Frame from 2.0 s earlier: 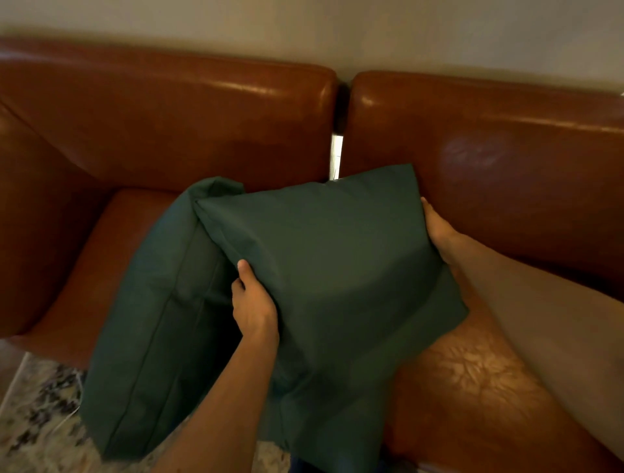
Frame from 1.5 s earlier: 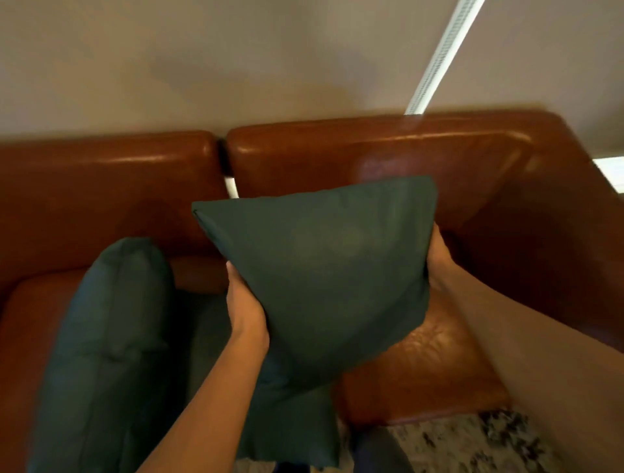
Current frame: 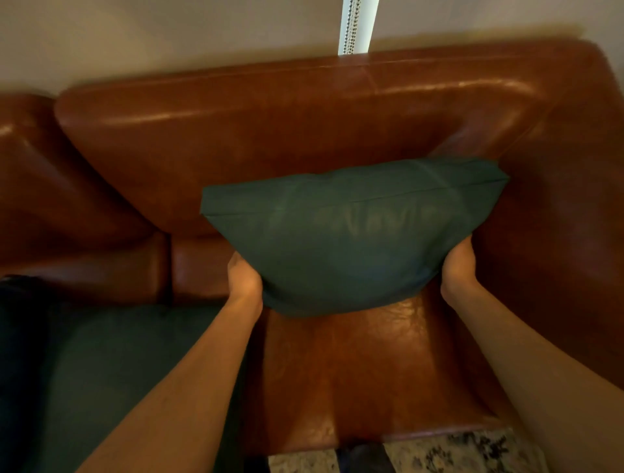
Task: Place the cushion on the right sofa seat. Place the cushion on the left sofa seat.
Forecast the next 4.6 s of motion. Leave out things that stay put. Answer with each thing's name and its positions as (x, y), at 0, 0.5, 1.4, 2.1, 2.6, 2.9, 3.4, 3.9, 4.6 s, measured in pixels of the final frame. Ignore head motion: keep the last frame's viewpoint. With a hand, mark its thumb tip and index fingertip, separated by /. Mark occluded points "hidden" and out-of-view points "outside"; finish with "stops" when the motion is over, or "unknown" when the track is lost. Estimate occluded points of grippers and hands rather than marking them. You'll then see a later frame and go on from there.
dark green cushion: (353, 234) (374, 240) stops
dark green cushion: (18, 375) (18, 375) (18, 375) outside outside outside outside outside outside
left hand: (253, 247)/(265, 245) (203, 305)/(211, 291) outside outside outside outside outside outside outside
right hand: (458, 221)/(444, 219) (367, 292)/(362, 296) outside/(8, 385) outside outside outside outside outside outside

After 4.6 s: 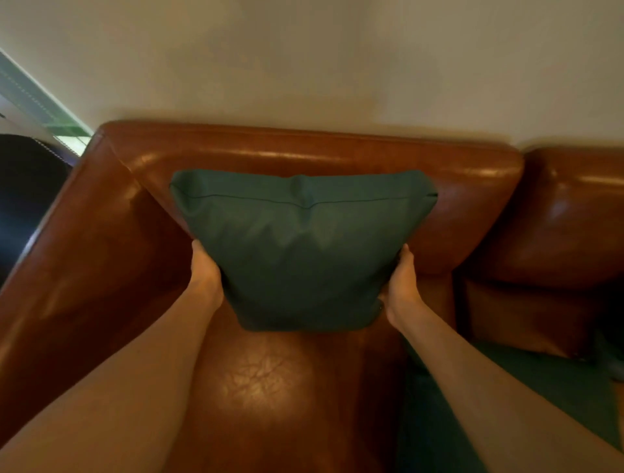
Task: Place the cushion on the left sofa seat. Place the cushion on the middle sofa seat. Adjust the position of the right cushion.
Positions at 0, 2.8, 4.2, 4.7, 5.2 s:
dark green cushion: (304, 249) (317, 258) stops
dark green cushion: (512, 414) (519, 411) (503, 267) (494, 268) (494, 268)
left hand: (206, 230)/(226, 229) (470, 355)/(465, 361) (459, 249)/(431, 251) outside outside
right hand: (402, 244)/(383, 244) outside outside outside outside

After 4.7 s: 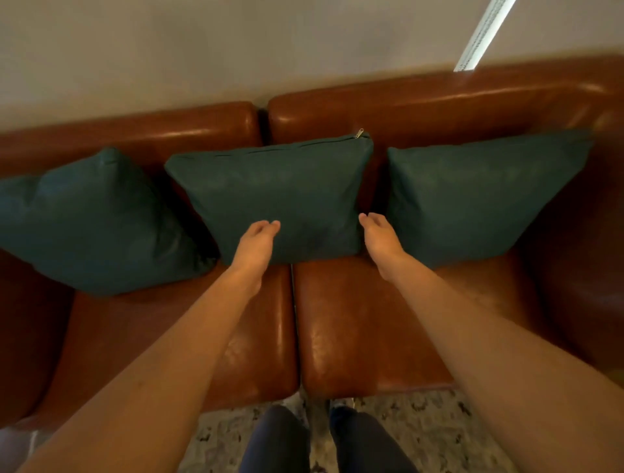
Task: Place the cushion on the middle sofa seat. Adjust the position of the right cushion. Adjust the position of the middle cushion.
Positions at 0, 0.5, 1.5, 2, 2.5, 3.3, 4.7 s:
dark green cushion: (473, 200) (473, 200) (456, 197) (476, 191) (474, 192) (467, 197) (467, 197)
left hand: (275, 222)/(275, 225) (371, 240)/(368, 241) (389, 205)/(382, 220) (423, 208)/(425, 207) (428, 209)/(422, 209) (452, 220)/(441, 222) (221, 223)/(228, 230)
right hand: (364, 214)/(369, 213) (452, 254)/(442, 256) (554, 188)/(543, 186) (567, 169)/(554, 170) (565, 172)/(550, 172) (527, 223)/(514, 225) (352, 203)/(351, 207)

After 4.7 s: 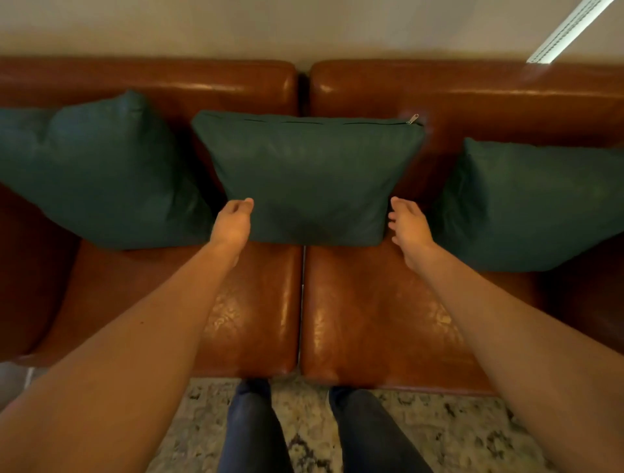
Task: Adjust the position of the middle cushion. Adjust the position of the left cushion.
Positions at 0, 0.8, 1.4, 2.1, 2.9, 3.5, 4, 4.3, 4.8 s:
dark green cushion: (112, 176) (112, 176) (112, 176) (151, 175) (94, 175) (80, 166) (129, 192) (153, 193) (113, 185)
left hand: (248, 197)/(252, 205) (223, 147)/(231, 151) (174, 200)/(182, 203) outside/(20, 168) outside outside (70, 233)/(84, 232) (24, 211)/(36, 215) outside/(16, 172)
right hand: (393, 198)/(388, 201) (389, 167)/(374, 170) (269, 222)/(266, 225) (159, 163)/(173, 168) (102, 157)/(122, 163) (35, 112)/(67, 115) (28, 176)/(32, 144) (129, 167)/(149, 156) (153, 176)/(151, 178)

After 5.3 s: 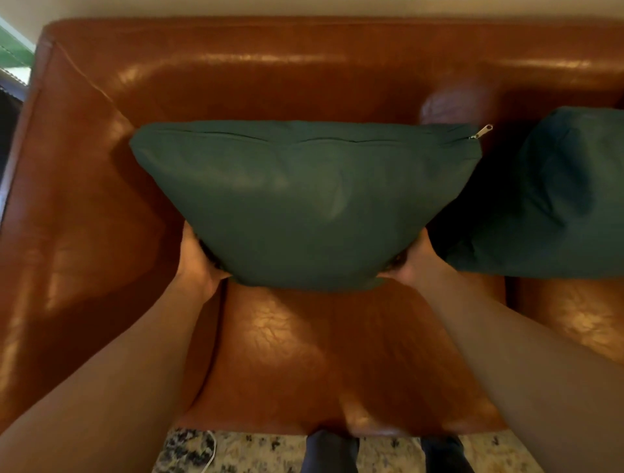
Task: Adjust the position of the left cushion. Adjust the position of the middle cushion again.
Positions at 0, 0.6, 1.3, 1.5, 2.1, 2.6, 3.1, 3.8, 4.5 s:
dark green cushion: (307, 203) (306, 202) (294, 203) stops
dark green cushion: (565, 195) (565, 195) (565, 195) (565, 195) (565, 195) (583, 188) (570, 184) (565, 187) (557, 189)
left hand: (196, 212)/(226, 212) (199, 214)/(222, 213) (313, 265)/(301, 260) (438, 286)/(440, 283) (564, 247)/(539, 241) outside/(603, 140) outside/(589, 125) outside/(578, 129) outside/(563, 137)
right hand: (406, 206)/(380, 224) (397, 205)/(373, 219) (481, 270)/(472, 274) (556, 296)/(534, 293) outside outside outside outside outside

